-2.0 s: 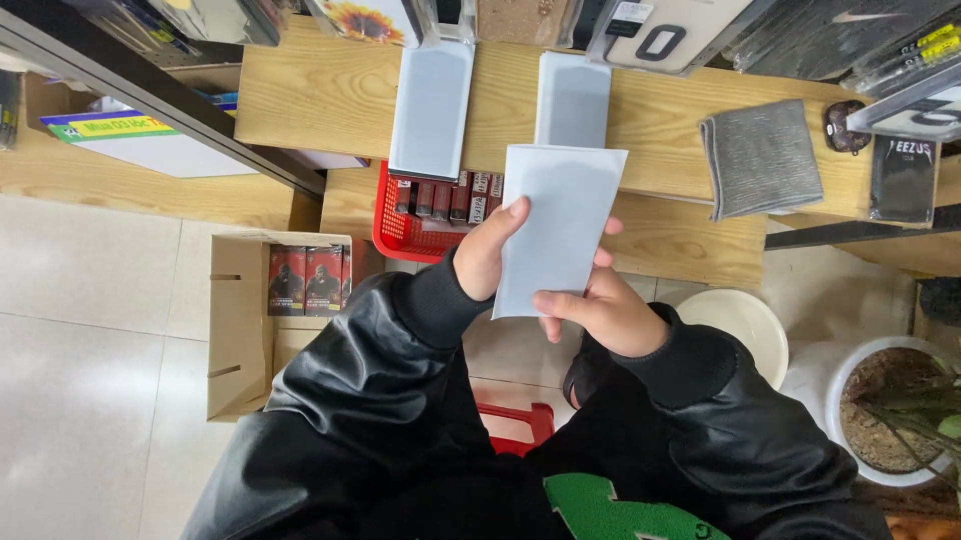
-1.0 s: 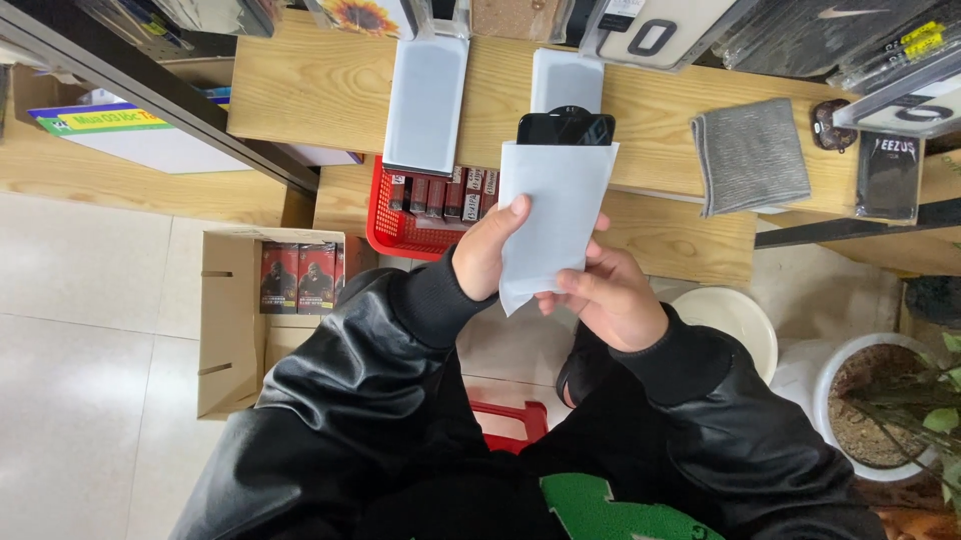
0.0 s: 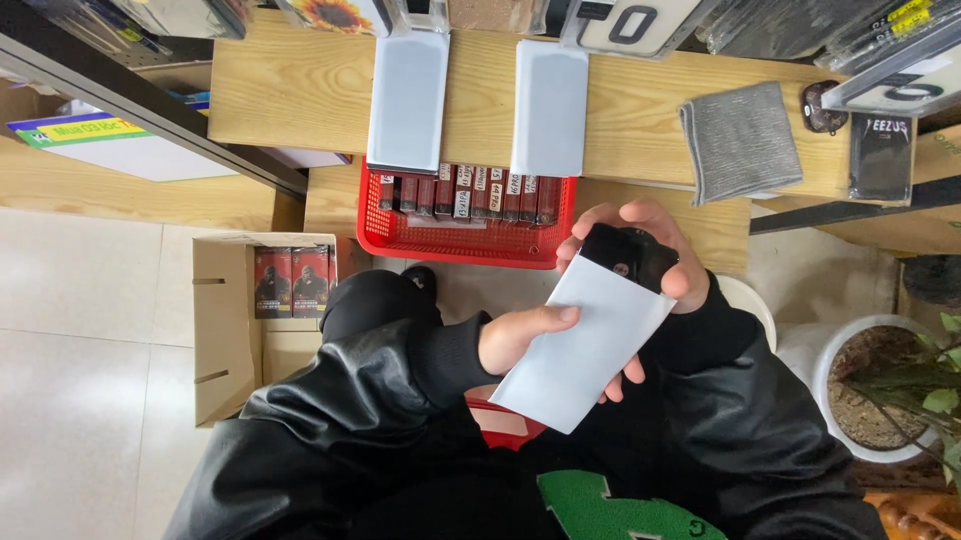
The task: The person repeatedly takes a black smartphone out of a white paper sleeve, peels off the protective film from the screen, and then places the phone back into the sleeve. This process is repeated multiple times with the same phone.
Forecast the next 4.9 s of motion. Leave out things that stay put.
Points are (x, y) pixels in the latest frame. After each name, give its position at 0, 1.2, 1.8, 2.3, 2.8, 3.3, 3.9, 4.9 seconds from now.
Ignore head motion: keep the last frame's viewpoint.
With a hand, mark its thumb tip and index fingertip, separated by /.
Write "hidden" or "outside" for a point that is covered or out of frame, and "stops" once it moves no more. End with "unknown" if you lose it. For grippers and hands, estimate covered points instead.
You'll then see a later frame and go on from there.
white paper sleeve: (583, 342) (558, 319) (548, 299) (523, 269) (516, 262) (481, 237) (518, 269) (491, 242)
black glass screen protector: (622, 262) (571, 286) (560, 288) (542, 260) (539, 250) (496, 216) (542, 263) (506, 225)
left hand: (563, 300)/(634, 349) (535, 248)/(621, 280) (523, 229)/(601, 262) (502, 219)/(580, 238) (493, 213)/(561, 207) (450, 168)/(530, 172) (509, 212)/(562, 212) (461, 164)/(533, 171)
right hand: (687, 293)/(637, 208) (649, 216)/(594, 186) (643, 210)/(582, 180) (594, 264)/(589, 171) (559, 297)/(540, 216) (506, 370)/(471, 304) (582, 258)/(591, 162) (517, 364)/(477, 293)

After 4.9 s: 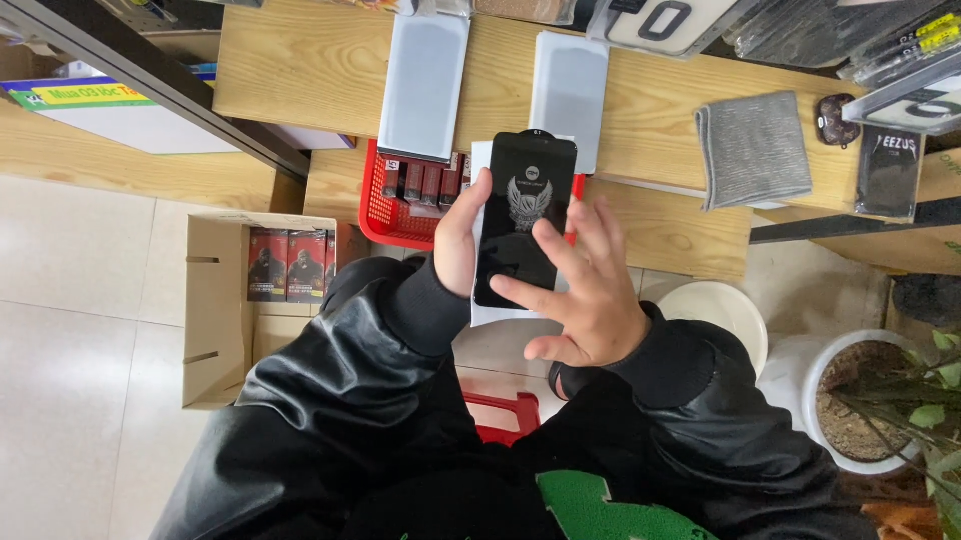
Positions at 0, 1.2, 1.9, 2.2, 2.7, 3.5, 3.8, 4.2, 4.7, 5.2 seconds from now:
white paper sleeve: (508, 237) (508, 241) (523, 265) (530, 268) (501, 242) (535, 267) (544, 260) (530, 258) (519, 255) (518, 244)
black glass screen protector: (524, 220) (534, 229) (553, 262) (560, 270) (525, 220) (561, 270) (568, 280) (560, 264) (558, 250) (544, 239)
left hand: (482, 156)/(555, 167) (506, 177)/(567, 182) (534, 207)/(581, 206) (550, 222)/(587, 214) (486, 161)/(562, 185) (547, 202)/(596, 204) (554, 216)/(603, 209) (549, 239)/(590, 219) (527, 202)/(568, 201) (532, 181)/(577, 190)
right hand: (529, 362)/(491, 288) (533, 363)/(504, 283) (568, 297)/(548, 217) (602, 273)/(608, 174) (504, 379)/(467, 314) (565, 297)/(550, 218) (588, 280)/(582, 192) (599, 261)/(612, 166) (599, 266)/(619, 163) (592, 307)/(590, 195)

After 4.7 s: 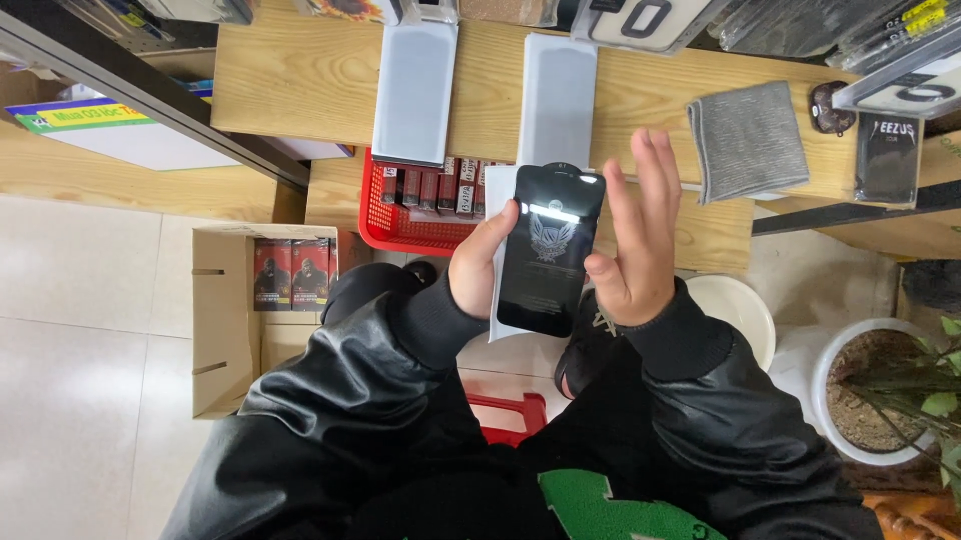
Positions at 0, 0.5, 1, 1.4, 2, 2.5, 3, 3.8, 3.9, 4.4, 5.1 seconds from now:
white paper sleeve: (510, 255) (507, 245) (466, 215) (473, 214) (477, 223) (479, 225) (472, 226) (503, 233) (514, 241) (536, 257) (549, 232)
black glass screen protector: (550, 249) (532, 239) (483, 189) (483, 182) (495, 197) (480, 194) (491, 198) (526, 226) (536, 241) (550, 281) (582, 226)
left hand: (516, 202)/(557, 200) (517, 182)/(563, 189) (434, 145)/(514, 153) (439, 148)/(517, 135) (446, 154)/(481, 111) (414, 155)/(459, 111) (440, 167)/(453, 110) (525, 232)/(517, 129) (534, 246)/(533, 139) (580, 309)/(583, 190) (593, 287)/(568, 154)
right hand: (588, 263)/(604, 161) (583, 304)/(576, 193) (559, 360)/(524, 271) (558, 370)/(522, 287) (543, 369)/(507, 293) (575, 341)/(545, 263) (562, 359)/(523, 283) (558, 358)/(519, 286) (568, 348)/(531, 273) (595, 318)/(573, 236) (577, 248)/(610, 157)

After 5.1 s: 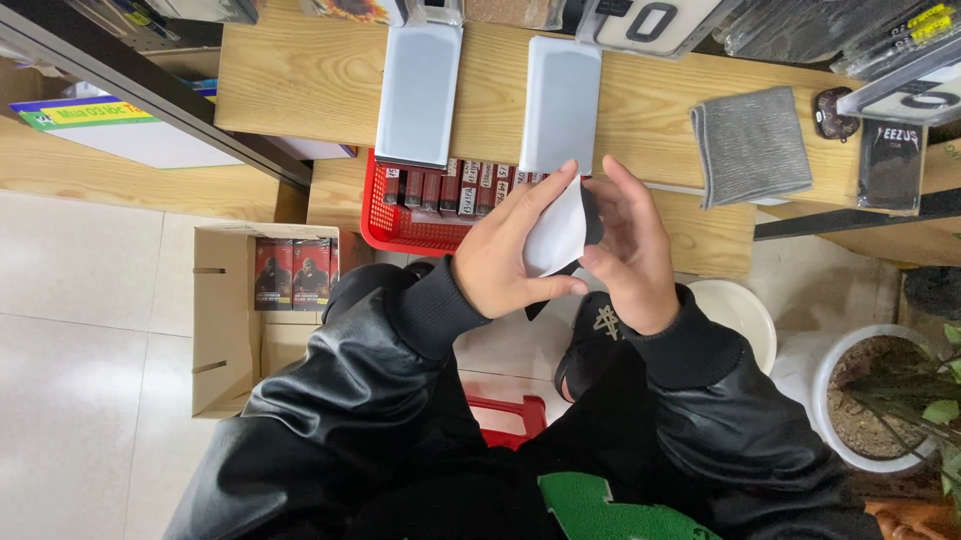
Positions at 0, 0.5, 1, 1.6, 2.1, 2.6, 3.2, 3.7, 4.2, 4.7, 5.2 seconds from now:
white paper sleeve: (553, 234) (533, 212) (517, 226) (524, 226) (524, 227) (522, 218) (530, 222) (525, 193) (536, 212) (547, 248) (550, 265)
black glass screen protector: (586, 228) (594, 245) (628, 239) (630, 234) (631, 232) (629, 232) (628, 236) (662, 209) (648, 200) (582, 204) hidden
left hand: (596, 289)/(573, 156) (547, 236)/(554, 147) (525, 221)/(537, 138) (519, 187)/(536, 227) (512, 187)/(519, 228) (519, 176)/(522, 214) (523, 179)/(518, 191) (527, 196)/(519, 201) (532, 215)/(538, 215) (560, 233)/(556, 223) (578, 232)/(570, 222)
right hand: (580, 250)/(614, 159) (644, 221)/(609, 160) (708, 197)/(614, 153) (706, 206)/(626, 160) (709, 193)/(624, 153) (708, 191)/(625, 151) (702, 207)/(623, 157) (725, 219)/(738, 142) (729, 203)/(739, 147) (585, 233)/(603, 174) (573, 243)/(586, 204)

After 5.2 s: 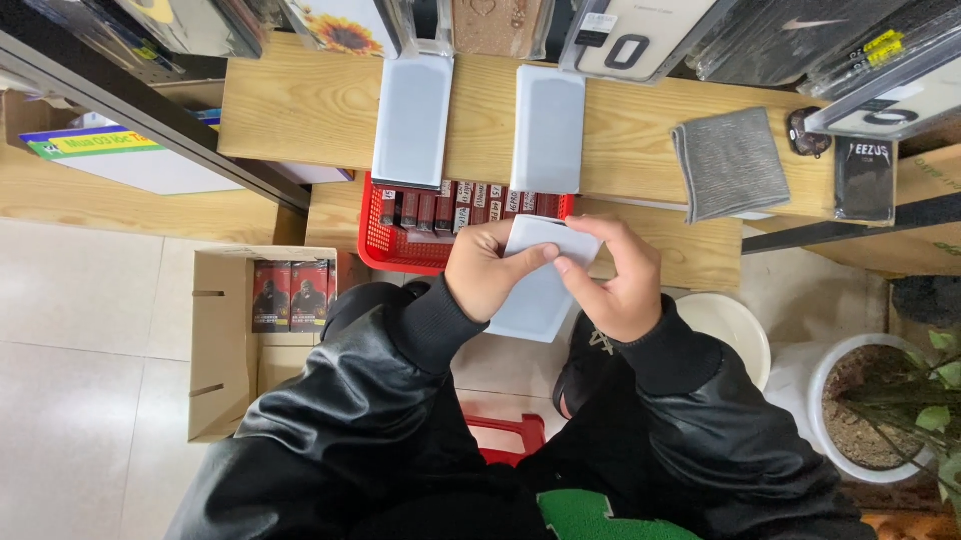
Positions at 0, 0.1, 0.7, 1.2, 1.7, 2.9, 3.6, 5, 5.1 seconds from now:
white paper sleeve: (541, 279) (538, 280) (535, 281) (532, 274) (513, 249) (545, 329) (516, 311) (423, 130) (410, 119)
left hand: (566, 247)/(558, 238) (566, 247)/(558, 239) (564, 244)/(556, 239) (544, 225)/(538, 223) (475, 170)/(490, 172) (568, 289)/(547, 298) (501, 240)/(512, 263) (421, 141)/(413, 136) (416, 135)/(401, 122)
right hand: (562, 258)/(572, 220) (560, 257)/(569, 222) (553, 259)/(558, 231) (550, 263)/(557, 231) (502, 297)/(498, 329) (561, 269)/(565, 296) (539, 296)/(528, 311) (538, 289)/(531, 297) (532, 301)/(528, 304)

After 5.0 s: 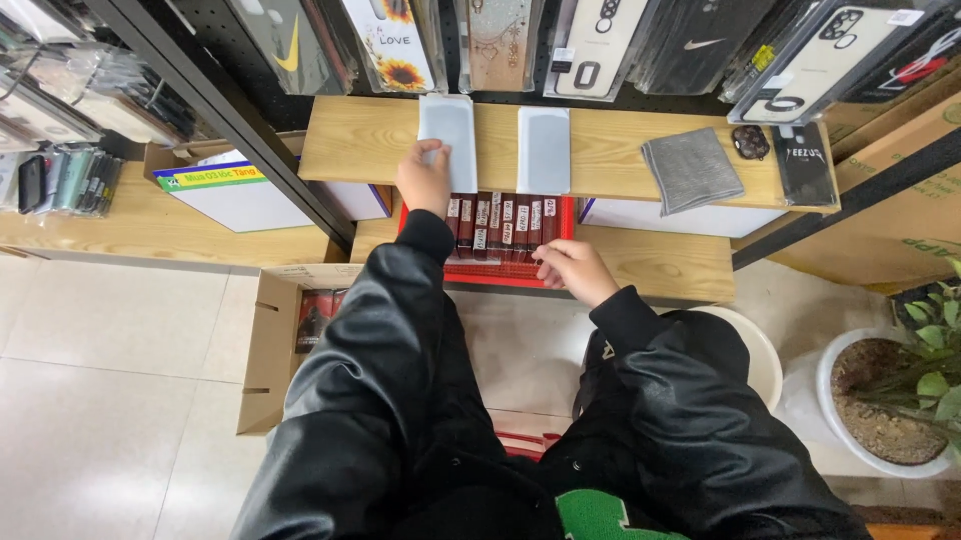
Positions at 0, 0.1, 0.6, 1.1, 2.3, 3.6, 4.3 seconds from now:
white paper sleeve: (544, 150) (544, 150) (544, 150) (544, 150) (545, 139) (535, 202) (545, 204)
left hand: (447, 148)/(442, 145) (444, 146)/(433, 139) (445, 151)/(433, 140) (490, 204)/(475, 188) (542, 178)/(529, 167) (537, 136)/(538, 147) (533, 129)/(572, 149)
right hand: (539, 248)/(534, 259) (535, 259)/(532, 266) (533, 281)/(530, 276) (573, 261)/(582, 251) (574, 174)/(580, 165) (554, 212)/(554, 217) (537, 228)/(545, 248)

